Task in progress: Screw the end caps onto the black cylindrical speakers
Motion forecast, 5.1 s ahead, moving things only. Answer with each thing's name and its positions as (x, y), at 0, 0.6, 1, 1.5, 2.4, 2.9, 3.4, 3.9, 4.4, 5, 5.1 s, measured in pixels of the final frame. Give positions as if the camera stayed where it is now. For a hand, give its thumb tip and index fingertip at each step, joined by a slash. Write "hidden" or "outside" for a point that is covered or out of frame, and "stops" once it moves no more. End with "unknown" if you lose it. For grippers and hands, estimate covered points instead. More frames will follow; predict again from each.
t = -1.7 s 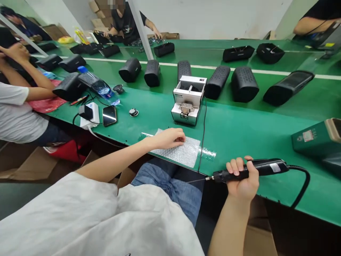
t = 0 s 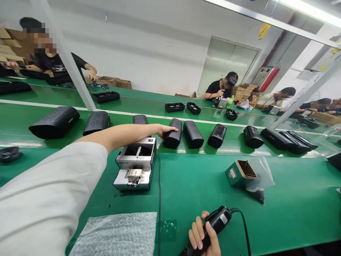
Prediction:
black cylindrical speaker: (173, 133) (161, 154) (133, 226) (134, 225) (127, 246) (124, 248) (124, 245) (120, 250) (121, 250) (122, 247) (120, 246)
black electric screwdriver: (208, 229) (206, 244) outside outside (115, 138) (105, 135) (122, 136) (88, 170) (50, 179) outside outside
left hand: (181, 127)/(177, 128) (138, 188)/(151, 139) outside/(130, 211) (105, 244)/(133, 219) outside/(93, 212) outside/(94, 210) outside/(94, 211) outside/(94, 211) outside/(94, 213) outside/(97, 223) outside/(96, 222)
right hand: (207, 220)/(203, 218) (207, 223)/(202, 222) outside unknown

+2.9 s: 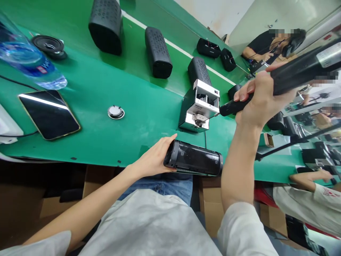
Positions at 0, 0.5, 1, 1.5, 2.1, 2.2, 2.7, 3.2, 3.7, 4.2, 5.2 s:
black electric screwdriver: (282, 80) (289, 87) (273, 111) (258, 109) (236, 105) (236, 107) (234, 112) (306, 96) (287, 84) (285, 110) (255, 120)
left hand: (175, 168)/(179, 134) (175, 168)/(178, 134) (176, 169)/(178, 135) (176, 170)/(178, 136) (175, 173)/(178, 142) stops
right hand: (260, 71)/(267, 73) (262, 75)/(270, 83) (269, 98)/(282, 89) unknown

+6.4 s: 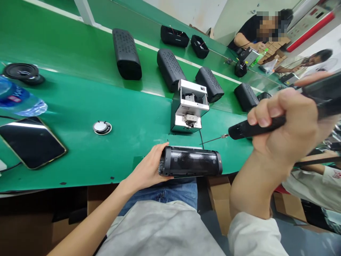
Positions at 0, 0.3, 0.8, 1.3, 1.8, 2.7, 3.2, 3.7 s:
black electric screwdriver: (298, 109) (308, 118) (277, 127) (274, 131) (301, 88) (267, 66) (334, 126) (288, 132)
right hand: (279, 92)/(297, 85) (292, 107)/(311, 94) (243, 121)/(257, 121) (240, 126)/(253, 126) (285, 61)/(292, 75) (249, 47)/(241, 69) (311, 110)/(335, 103) (259, 122)/(270, 125)

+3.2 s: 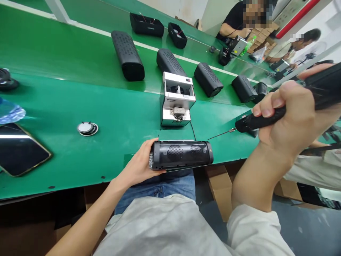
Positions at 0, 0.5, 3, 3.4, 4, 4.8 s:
black cylindrical speaker: (182, 155) (180, 157) (180, 158) (175, 160) (182, 157) (179, 157)
black electric screwdriver: (301, 100) (265, 113) (160, 222) (204, 174) (245, 130) (235, 58)
left hand: (164, 169)/(160, 139) (161, 168)/(159, 141) (168, 171)/(159, 136) (170, 171)/(162, 137) (165, 169)/(158, 137) (168, 175)/(158, 137)
right hand: (281, 88)/(300, 77) (238, 106)/(250, 108) (128, 184)/(156, 189) unknown

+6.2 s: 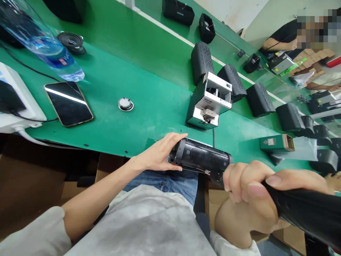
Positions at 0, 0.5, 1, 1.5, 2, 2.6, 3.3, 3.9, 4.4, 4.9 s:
black electric screwdriver: (288, 203) outside (327, 74) outside outside outside outside (335, 71) (329, 70) (331, 68)

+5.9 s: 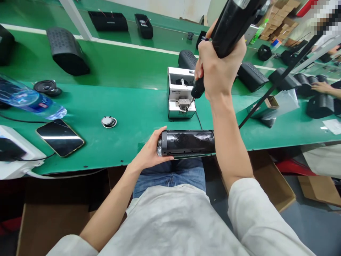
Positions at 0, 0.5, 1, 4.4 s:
black electric screwdriver: (225, 36) (265, 82) (324, 151) (233, 143)

